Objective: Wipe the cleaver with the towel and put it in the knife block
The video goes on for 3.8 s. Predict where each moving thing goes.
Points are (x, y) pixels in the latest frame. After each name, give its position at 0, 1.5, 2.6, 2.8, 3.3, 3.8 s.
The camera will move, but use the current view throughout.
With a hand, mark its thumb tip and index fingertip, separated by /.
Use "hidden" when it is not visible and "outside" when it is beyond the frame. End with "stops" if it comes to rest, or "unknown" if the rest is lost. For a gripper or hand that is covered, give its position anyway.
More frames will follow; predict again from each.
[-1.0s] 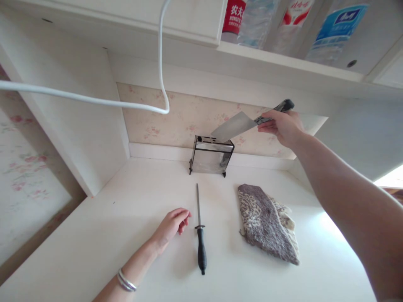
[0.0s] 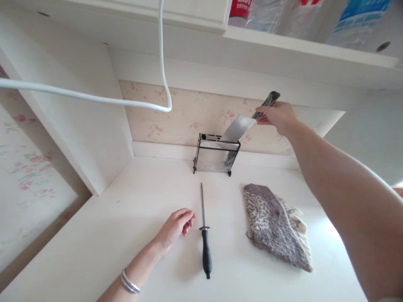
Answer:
steel cleaver with dark handle: (246, 124) (237, 135) stops
honing steel with black handle: (205, 231) (210, 232) (213, 100) (220, 99) (221, 131) (222, 134)
left hand: (193, 212)/(196, 219) (212, 223)/(215, 235) (219, 101)/(214, 103) (225, 101)/(221, 101) (225, 134)/(220, 132) (218, 135)/(213, 131)
right hand: (256, 109)/(260, 111) (236, 191)/(234, 191) (239, 191)/(236, 192) (239, 191)/(235, 193) (238, 192)/(235, 193) (239, 186)/(236, 187)

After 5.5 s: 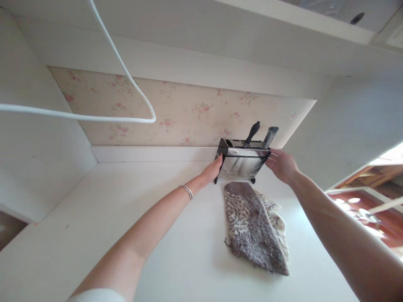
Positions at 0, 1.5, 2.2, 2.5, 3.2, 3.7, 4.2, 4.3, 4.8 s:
right hand: (269, 151)/(267, 150) (164, 234)/(162, 237) (165, 241)/(163, 237) (165, 242)/(163, 238) (166, 244)/(164, 238) (166, 251)/(165, 238) stops

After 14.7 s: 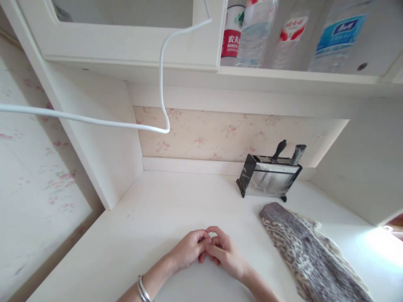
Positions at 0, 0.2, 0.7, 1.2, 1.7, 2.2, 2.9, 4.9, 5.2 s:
steel cleaver with dark handle: (297, 157) (297, 157) (297, 157) (297, 157) (297, 157) (297, 157) (297, 157) (273, 158) (252, 159)
honing steel with black handle: (278, 153) (278, 153) (278, 153) (278, 153) (278, 153) (278, 153) (278, 153) (254, 154) (234, 156)
metal knife block with black frame: (269, 178) (269, 178) (269, 178) (269, 178) (269, 178) (269, 178) (269, 178) (248, 180) (229, 182)
left hand: (214, 237)/(210, 249) (214, 237)/(210, 248) (214, 238)/(210, 248) (214, 238)/(211, 249) (213, 238)/(210, 249) (213, 238)/(210, 250) (213, 239)/(210, 251) (240, 182)/(235, 164) (215, 176)/(217, 169)
right hand: (207, 247)/(204, 236) (208, 249)/(204, 236) (209, 249)/(204, 236) (209, 250)/(205, 236) (209, 249)/(204, 236) (208, 248)/(205, 236) (208, 248)/(205, 236) (278, 168)/(274, 171) (253, 171)/(253, 172)

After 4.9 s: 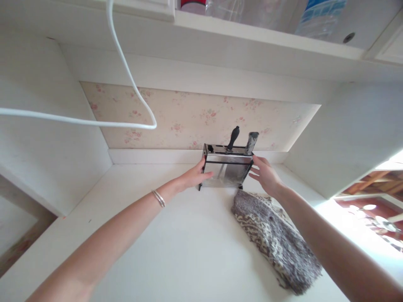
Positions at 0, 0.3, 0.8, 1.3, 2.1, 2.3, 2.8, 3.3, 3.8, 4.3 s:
steel cleaver with dark handle: (251, 146) (229, 148) (226, 149) (226, 149) (226, 151) (219, 150) (222, 145) (212, 131) (112, 221) (109, 230)
honing steel with black handle: (232, 143) (209, 146) (206, 145) (210, 119) (197, 114) (193, 99) (169, 113) (102, 174) (68, 235) (64, 251)
metal knife block with black frame: (226, 169) (206, 172) (200, 175) stops
left hand: (216, 173)/(212, 153) (188, 170)/(192, 161) (215, 139)/(210, 133) (220, 91)/(218, 89) (205, 72)/(197, 68) (202, 46)/(197, 46) (147, 112)/(125, 81) (89, 198)/(76, 188) (61, 271)/(56, 264) (51, 284)/(52, 273)
right hand: (254, 156)/(251, 158) (229, 161)/(231, 161) (227, 177)/(230, 167) (228, 195)/(228, 186) (215, 154)/(221, 151) (208, 155)/(216, 157) (218, 132)/(225, 132) (225, 131)/(224, 117) (111, 252)/(102, 254) (106, 265)/(100, 263)

